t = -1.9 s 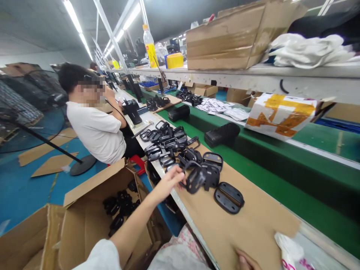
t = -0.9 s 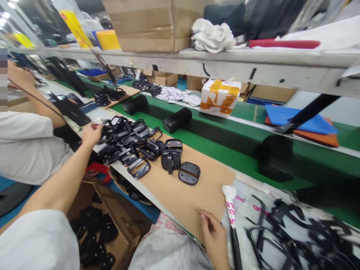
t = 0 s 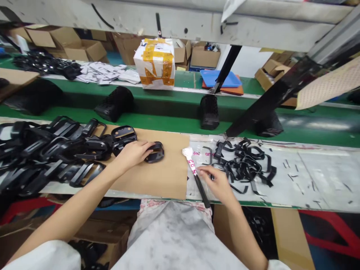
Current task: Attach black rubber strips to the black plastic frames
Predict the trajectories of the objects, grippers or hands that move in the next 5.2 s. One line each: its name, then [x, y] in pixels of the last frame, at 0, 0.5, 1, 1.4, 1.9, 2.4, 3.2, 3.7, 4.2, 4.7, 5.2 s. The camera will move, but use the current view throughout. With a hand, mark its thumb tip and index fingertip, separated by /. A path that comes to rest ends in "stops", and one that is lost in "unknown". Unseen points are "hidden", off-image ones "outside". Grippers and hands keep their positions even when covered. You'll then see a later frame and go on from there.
black plastic frame with handle: [154, 152] [168, 163] [176, 160] [178, 163] [177, 168] [175, 172] [181, 179] [182, 184] [180, 187] [180, 186] [184, 178]
left hand: [152, 150]/[155, 146] [171, 160]/[171, 155] [173, 159]/[172, 151] [175, 161]/[174, 153] [174, 162]/[172, 158] [171, 165]/[171, 162] [175, 171]/[176, 169] [174, 168]/[177, 175] [172, 169]/[172, 180] [170, 167]/[169, 180] [171, 167]/[174, 177]
right hand: [200, 171]/[196, 171] [206, 158]/[205, 159] [181, 174]/[179, 174] [183, 176]/[179, 176] [180, 183]/[176, 183] [177, 186]/[174, 186] [178, 184]/[184, 163] [180, 185]/[181, 170] [179, 189]/[178, 171] [180, 187]/[177, 170] [187, 178]/[183, 163]

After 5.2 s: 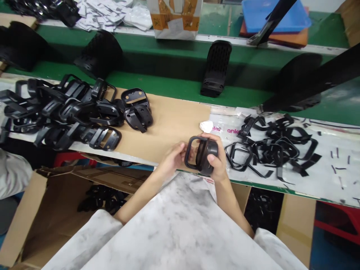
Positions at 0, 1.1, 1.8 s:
black plastic frame with handle: [202, 155] [176, 158] [184, 153]
left hand: [187, 142]/[189, 152] [183, 144]/[180, 152] [183, 138]/[177, 147]
right hand: [207, 156]/[202, 138] [196, 152]/[199, 137] [195, 154]/[191, 148]

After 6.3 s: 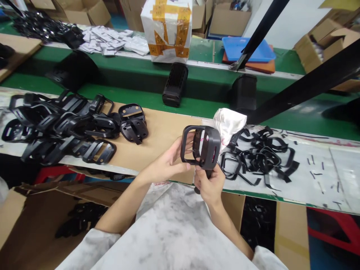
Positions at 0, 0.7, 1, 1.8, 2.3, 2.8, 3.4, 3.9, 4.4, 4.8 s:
black plastic frame with handle: [202, 147] [186, 150] [187, 143] [187, 141] [187, 142] [187, 142] [187, 142] [173, 130] [194, 165] [197, 174]
hammer with white-wrapped head: [221, 143] [196, 156] [201, 164] [197, 165] [195, 166] [204, 162] [191, 171] [194, 151] [195, 145] [195, 145]
left hand: [193, 166]/[197, 132] [179, 142]/[183, 138] [178, 141]/[183, 131] [177, 142]/[180, 130] [177, 142]/[181, 131] [176, 142]/[180, 131] [176, 142]/[180, 130] [171, 128]/[176, 128] [189, 149]/[195, 138] [185, 156]/[188, 160]
right hand: [197, 165]/[199, 164] [191, 161]/[190, 156] [197, 168]/[197, 161] unknown

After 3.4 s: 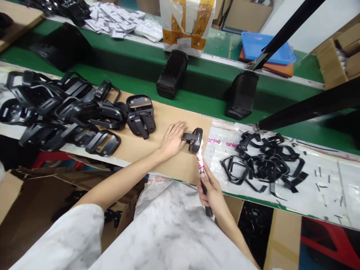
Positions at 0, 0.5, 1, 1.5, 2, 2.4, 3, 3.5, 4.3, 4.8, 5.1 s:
black plastic frame with handle: [195, 140] [184, 127] [208, 168] [209, 177] [217, 165] [218, 168] [223, 185] [226, 178] [205, 182] [207, 174] [210, 171]
hammer with white-wrapped head: [202, 173] [207, 153] [216, 149] stops
left hand: [183, 139]/[188, 128] [183, 125]/[187, 125] [205, 151]/[211, 140] [199, 158]/[199, 161] [196, 170]/[196, 169] [194, 166]/[200, 159] [205, 168]/[209, 165] [204, 163]/[209, 159] [186, 161]/[193, 152] [189, 164]/[189, 171] [192, 165]/[191, 170]
right hand: [200, 172]/[203, 161] [201, 165]/[203, 149] unknown

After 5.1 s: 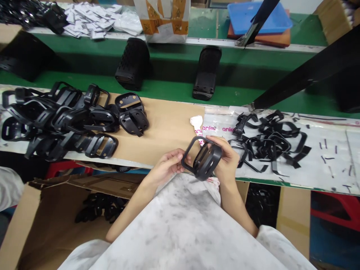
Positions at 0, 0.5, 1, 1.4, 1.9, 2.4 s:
black plastic frame with handle: [203, 158] [200, 155] [183, 155] [185, 164] [190, 169] [190, 172]
left hand: [184, 154]/[186, 160] [185, 162]/[190, 148] [174, 145]/[177, 148] [179, 149]/[178, 158] [183, 151]/[180, 162] [182, 152]/[181, 165]
right hand: [208, 145]/[206, 138] [211, 145]/[211, 140] [200, 148]/[197, 141] [185, 150]/[180, 146] [189, 153]/[182, 149] [189, 152]/[184, 153]

